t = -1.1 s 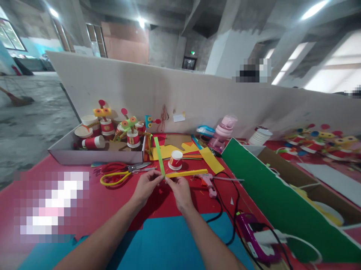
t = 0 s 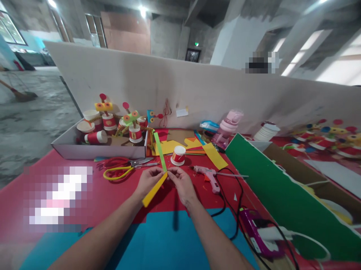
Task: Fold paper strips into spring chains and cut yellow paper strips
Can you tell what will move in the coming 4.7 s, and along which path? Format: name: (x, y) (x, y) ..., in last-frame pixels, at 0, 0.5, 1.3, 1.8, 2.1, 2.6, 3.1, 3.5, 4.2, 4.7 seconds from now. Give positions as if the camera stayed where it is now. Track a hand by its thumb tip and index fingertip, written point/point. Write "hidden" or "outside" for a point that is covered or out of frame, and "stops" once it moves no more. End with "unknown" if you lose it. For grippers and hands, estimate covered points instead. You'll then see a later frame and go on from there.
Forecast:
right hand: (168, 172)/(167, 170) (171, 170)/(169, 170) (169, 173)/(169, 175) (168, 173)/(168, 172) (168, 173)/(167, 172) (173, 169)/(173, 172) (176, 168)/(176, 171) (170, 173)/(170, 173) (169, 171)/(167, 171) (169, 171)/(168, 170)

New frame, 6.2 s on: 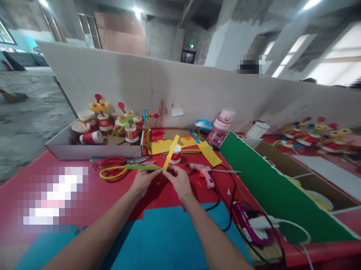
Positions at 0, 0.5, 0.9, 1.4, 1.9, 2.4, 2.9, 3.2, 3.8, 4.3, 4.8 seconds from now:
joined yellow and green paper strips: (164, 169) (174, 164) (162, 172) (163, 169) (168, 174) (171, 165) (163, 167) (161, 168) (163, 169) stops
left hand: (163, 170)/(161, 171) (153, 165)/(153, 167) (160, 170)/(161, 169) (163, 171)/(164, 172) (159, 174)/(168, 172) (164, 173)/(165, 166) (165, 171)/(163, 165) (161, 168)/(160, 167) (162, 170)/(162, 168) (162, 171)/(161, 171) (162, 172)/(160, 172)
right hand: (164, 171)/(164, 169) (175, 164)/(175, 163) (163, 171)/(164, 171) (165, 169)/(166, 169) (167, 169)/(167, 167) (172, 166)/(175, 164) (163, 172)/(167, 169) (163, 172)/(165, 169) (164, 171)/(165, 171) stops

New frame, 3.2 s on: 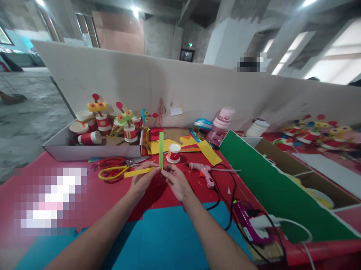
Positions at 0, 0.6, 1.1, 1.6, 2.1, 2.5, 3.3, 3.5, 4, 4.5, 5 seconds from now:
joined yellow and green paper strips: (160, 168) (162, 169) (163, 170) (163, 170) (165, 170) (171, 167) (164, 169) (163, 170) (163, 170) stops
left hand: (160, 168)/(159, 167) (161, 170)/(161, 168) (162, 171)/(161, 171) (161, 172)/(160, 172) (162, 171)/(161, 171) (146, 159)/(145, 159) (164, 170)/(164, 169) (163, 170)/(162, 173) (164, 171)/(163, 173) (163, 170)/(162, 173) (161, 169)/(159, 170)
right hand: (162, 172)/(164, 169) (163, 171)/(164, 171) (163, 171)/(164, 172) (162, 173)/(163, 172) (163, 171)/(163, 171) (170, 167)/(171, 169) (163, 171)/(162, 169) (163, 171)/(163, 169) (164, 170)/(163, 168) (164, 170)/(164, 171) (179, 160)/(173, 163)

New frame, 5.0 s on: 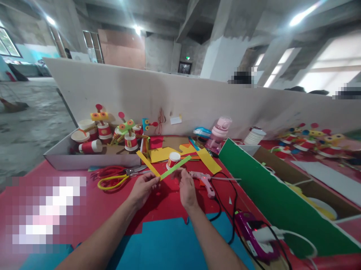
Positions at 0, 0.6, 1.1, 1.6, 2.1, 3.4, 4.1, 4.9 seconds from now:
right hand: (180, 170)/(173, 172) (164, 180)/(166, 177) (163, 179)/(162, 177) (168, 174)/(166, 177) (163, 179)/(162, 177) (162, 181)/(161, 183) (163, 180)/(162, 179) (182, 168)/(182, 171)

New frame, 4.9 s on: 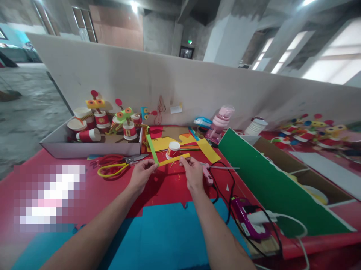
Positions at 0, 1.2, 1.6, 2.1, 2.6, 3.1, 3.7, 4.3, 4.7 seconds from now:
right hand: (182, 156)/(181, 160) (163, 166)/(163, 167) (163, 167)/(163, 166) (166, 164)/(165, 164) (162, 168)/(163, 168) stops

